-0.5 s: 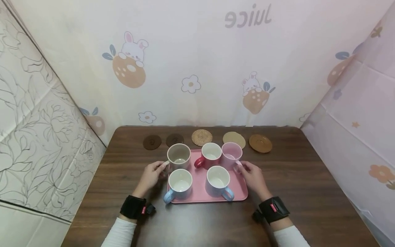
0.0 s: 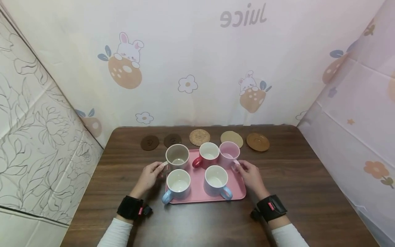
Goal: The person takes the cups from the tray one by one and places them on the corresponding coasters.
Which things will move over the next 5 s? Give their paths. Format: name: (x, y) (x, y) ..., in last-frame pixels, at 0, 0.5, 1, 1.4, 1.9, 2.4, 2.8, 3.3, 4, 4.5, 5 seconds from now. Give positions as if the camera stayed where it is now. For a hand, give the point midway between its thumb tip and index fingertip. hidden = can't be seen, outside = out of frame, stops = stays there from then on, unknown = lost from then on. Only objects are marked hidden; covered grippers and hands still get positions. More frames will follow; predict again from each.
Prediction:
beige mug: (177, 157) (177, 156) (169, 147) (159, 137) (147, 132) stops
left hand: (169, 168) (168, 166) (160, 157) (151, 148) (142, 143) (142, 144) (142, 145) (142, 144) (137, 148) (158, 160) (171, 185)

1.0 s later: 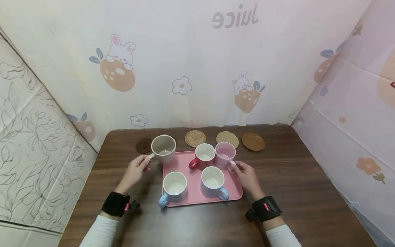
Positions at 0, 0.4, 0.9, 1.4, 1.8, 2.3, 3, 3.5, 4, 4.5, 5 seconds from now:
beige mug: (164, 149) (154, 139) (142, 135) stops
left hand: (155, 160) (146, 151) (137, 146) (137, 147) (137, 148) (137, 146) (132, 151) (153, 163) (167, 188) (170, 203) (172, 204)

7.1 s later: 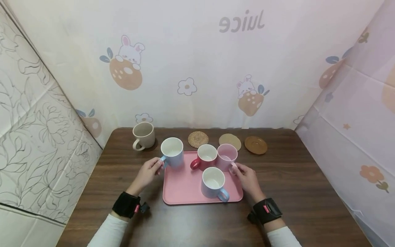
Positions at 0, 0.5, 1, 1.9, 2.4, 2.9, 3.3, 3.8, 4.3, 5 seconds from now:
light blue mug: (173, 152) (168, 137) stops
left hand: (168, 164) (165, 148) (167, 142) (168, 143) (168, 143) (166, 143) (164, 144) (174, 141) (193, 151) (203, 162)

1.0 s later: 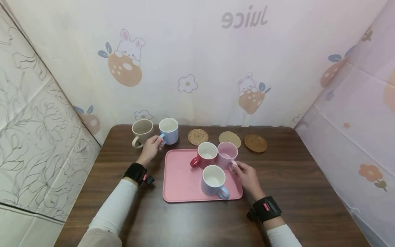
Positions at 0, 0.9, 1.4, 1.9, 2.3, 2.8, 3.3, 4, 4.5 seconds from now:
left hand: (167, 140) (168, 141) (168, 140) (166, 141) (164, 142) (174, 139) (194, 150) (204, 160) (203, 163)

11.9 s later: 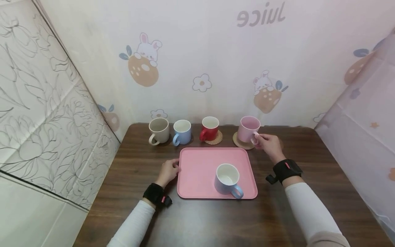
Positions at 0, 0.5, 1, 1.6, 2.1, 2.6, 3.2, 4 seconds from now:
right hand: (262, 135) (259, 137) (260, 138) (271, 141) (266, 150) (253, 169) (242, 191) (241, 191)

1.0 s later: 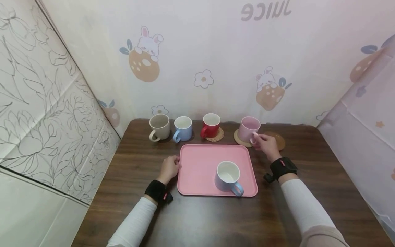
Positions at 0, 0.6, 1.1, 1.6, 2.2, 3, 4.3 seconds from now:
light blue mug: (228, 176) (228, 176) (228, 176) (228, 176) (228, 177) (227, 176) (276, 135)
right hand: (261, 136) (273, 139) (268, 149) (254, 167) (243, 190) (242, 189) (291, 146)

